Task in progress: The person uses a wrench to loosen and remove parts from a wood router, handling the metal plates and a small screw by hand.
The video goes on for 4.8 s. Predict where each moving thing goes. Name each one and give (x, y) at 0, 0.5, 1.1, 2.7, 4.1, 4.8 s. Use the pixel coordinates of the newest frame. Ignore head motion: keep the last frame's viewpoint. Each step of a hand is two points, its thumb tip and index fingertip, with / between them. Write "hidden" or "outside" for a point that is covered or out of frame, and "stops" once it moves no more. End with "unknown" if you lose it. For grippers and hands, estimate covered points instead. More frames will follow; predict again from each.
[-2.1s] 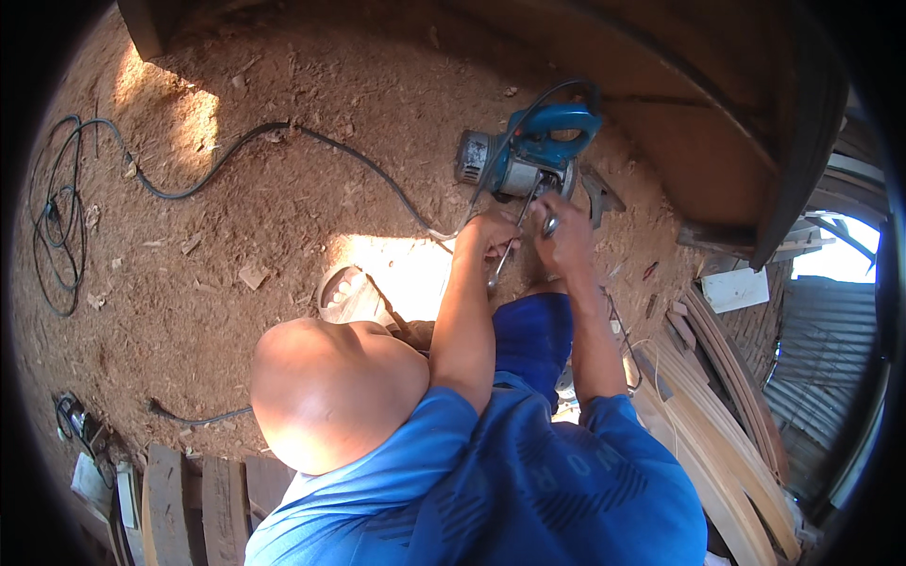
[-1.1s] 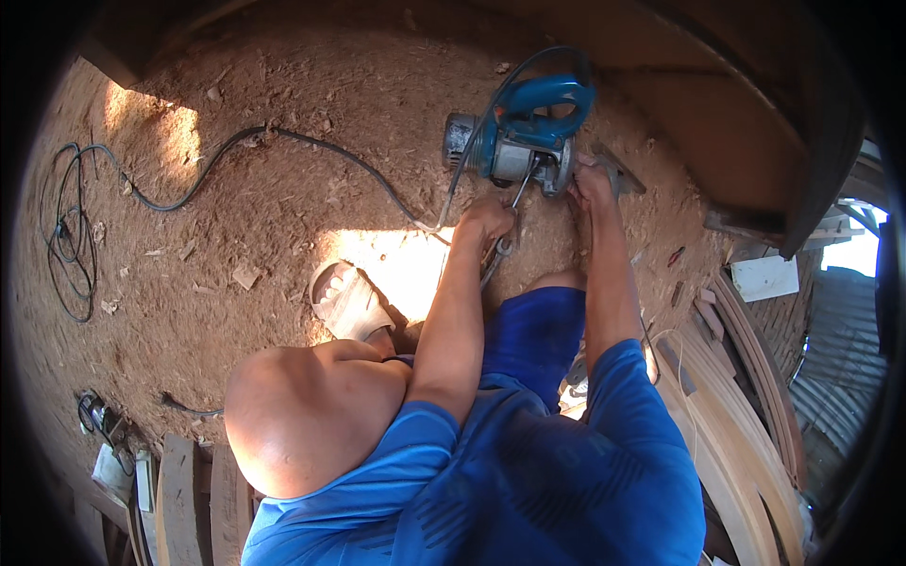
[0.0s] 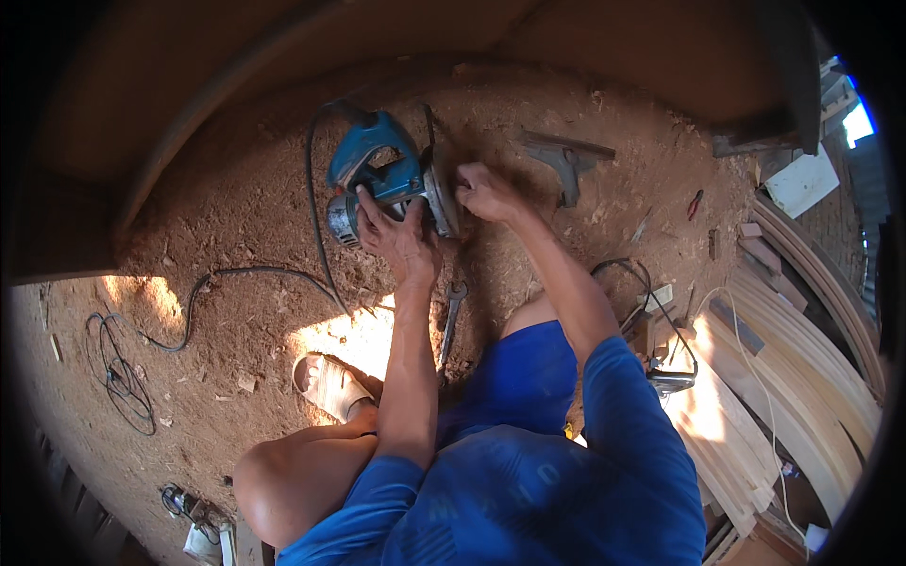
teal wood router: (394, 184) (393, 186) (372, 193) (371, 192) (377, 191) (384, 186)
left hand: (422, 224)/(423, 204) (431, 217)/(379, 181) (427, 215)/(366, 185) (426, 231)/(357, 193) (423, 244)/(349, 193) (433, 230)/(359, 186)
right hand: (460, 188)/(464, 188) (439, 205)/(436, 192) (434, 204)/(430, 203) (440, 227)/(433, 199) (441, 205)/(434, 186) (442, 201)/(439, 190)

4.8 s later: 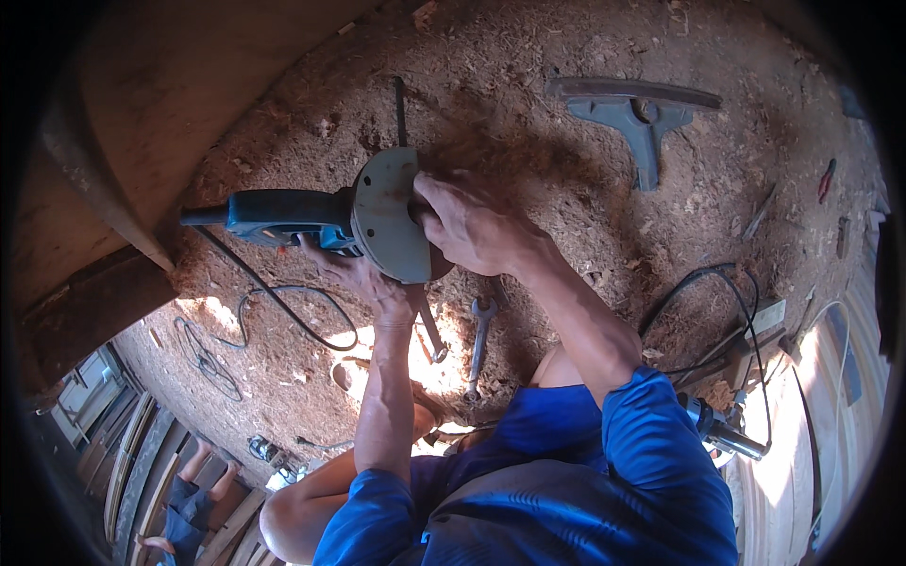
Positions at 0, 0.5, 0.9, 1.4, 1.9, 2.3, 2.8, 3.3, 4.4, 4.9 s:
left hand: (391, 283)/(311, 230) (378, 279)/(328, 221) (387, 267)/(334, 215) (385, 277)/(314, 227) (392, 280)/(315, 233) (397, 273)/(316, 233) (378, 279)/(311, 233) (393, 265)/(311, 233) (388, 278)/(315, 229) (403, 242)/(381, 207)
right hand: (423, 221)/(425, 199) (426, 219)/(429, 207) (423, 217)/(423, 203) (423, 221)/(430, 205) (417, 224)/(420, 209) (421, 217)/(425, 206) (426, 221)/(425, 199) (429, 218)/(425, 201) (430, 221)/(422, 208) (441, 202)/(440, 188)

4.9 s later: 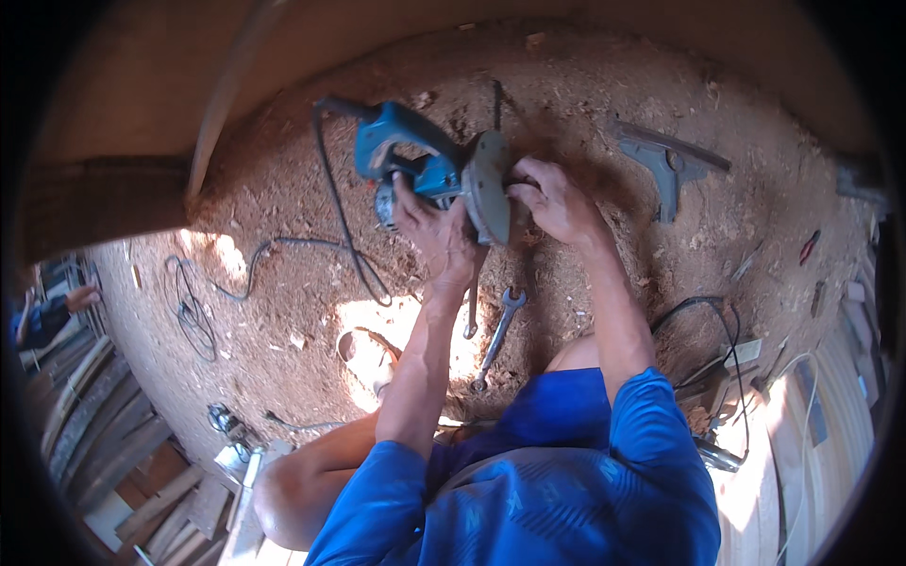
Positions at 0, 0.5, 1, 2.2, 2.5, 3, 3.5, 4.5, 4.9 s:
teal wood router: (436, 177) (460, 174) (460, 174) (458, 166) (457, 167) (455, 168) (450, 170) (435, 179) (423, 202)
slim steel wrench: (473, 300) (486, 243) (479, 267) hidden hidden hidden hidden hidden hidden
metal router bit: hidden hidden hidden hidden hidden hidden hidden (572, 182) (598, 265)
small metal collet sleeve: hidden hidden hidden hidden hidden hidden hidden (551, 185) (564, 278)
left hand: (478, 212)/(464, 177) (486, 269)/(484, 267) (489, 276)/(501, 270) (483, 202)/(488, 188) (482, 203)/(488, 190) (483, 203)/(490, 186) (484, 204)/(489, 180) (469, 206)/(481, 187) (514, 253)/(534, 236)
right hand: (514, 189)/(513, 178) (539, 170)/(533, 167) (552, 172)/(545, 160) (549, 163)/(541, 162) (550, 165)/(544, 165) (547, 168)/(541, 163) (536, 168)/(533, 160) (572, 192)/(572, 173) (592, 276)/(590, 245)

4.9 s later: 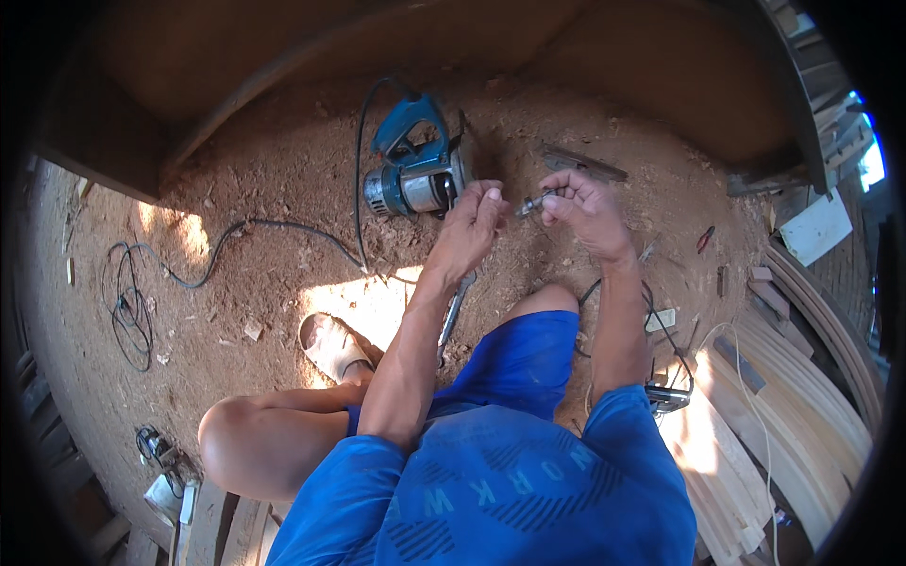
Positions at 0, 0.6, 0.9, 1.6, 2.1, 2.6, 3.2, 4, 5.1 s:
metal router bit: (549, 195) (608, 237) (634, 253) (641, 269) (693, 286) (618, 286) (633, 258) (532, 235) (470, 175)
small metal collet sleeve: (528, 207) (590, 245) (609, 257) (586, 250) (562, 244) (562, 277) (561, 270) hidden hidden
left hand: (496, 192)/(501, 192) (592, 226)/(590, 253) (605, 226)/(606, 268) (606, 237)/(614, 251) (537, 202)/(575, 243) (538, 247)/(572, 251) (547, 240)/(576, 234) (513, 243)/(509, 215) (417, 192)/(418, 172)
right hand: (547, 199)/(542, 186) (609, 246)/(606, 231) (628, 255)/(627, 241) (621, 276)/(636, 252) (689, 293)/(693, 268) (612, 301)/(627, 260) (637, 265)/(648, 235) (510, 232)/(509, 223) (471, 183)/(472, 171)

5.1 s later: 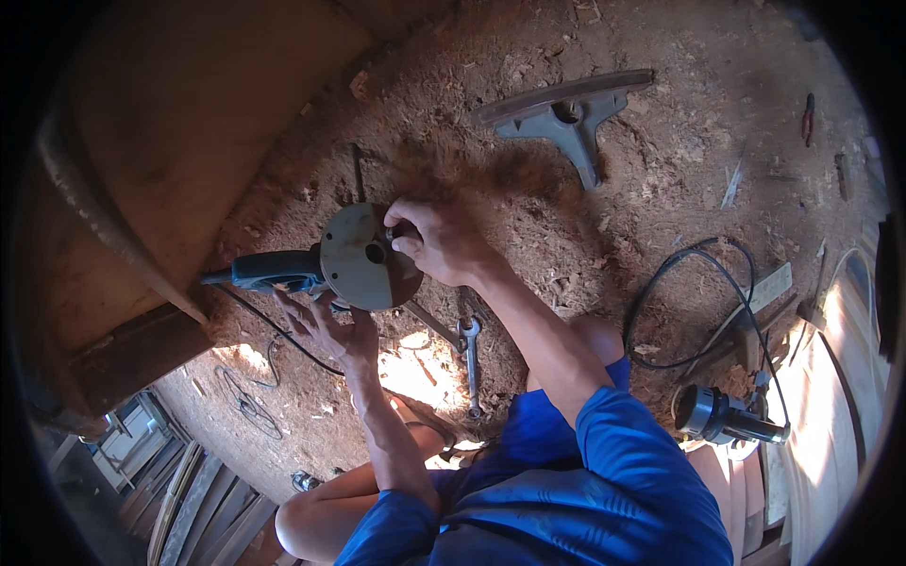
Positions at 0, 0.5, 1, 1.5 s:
metal router bit: (395, 233) (383, 247) hidden hidden
left hand: (351, 291)/(332, 278) (392, 275)/(353, 265) (394, 270)/(332, 259) (392, 264)/(337, 255)
right hand: (399, 247)/(398, 223) (384, 262)/(387, 242) (393, 260)/(392, 242) (390, 256)/(391, 239)

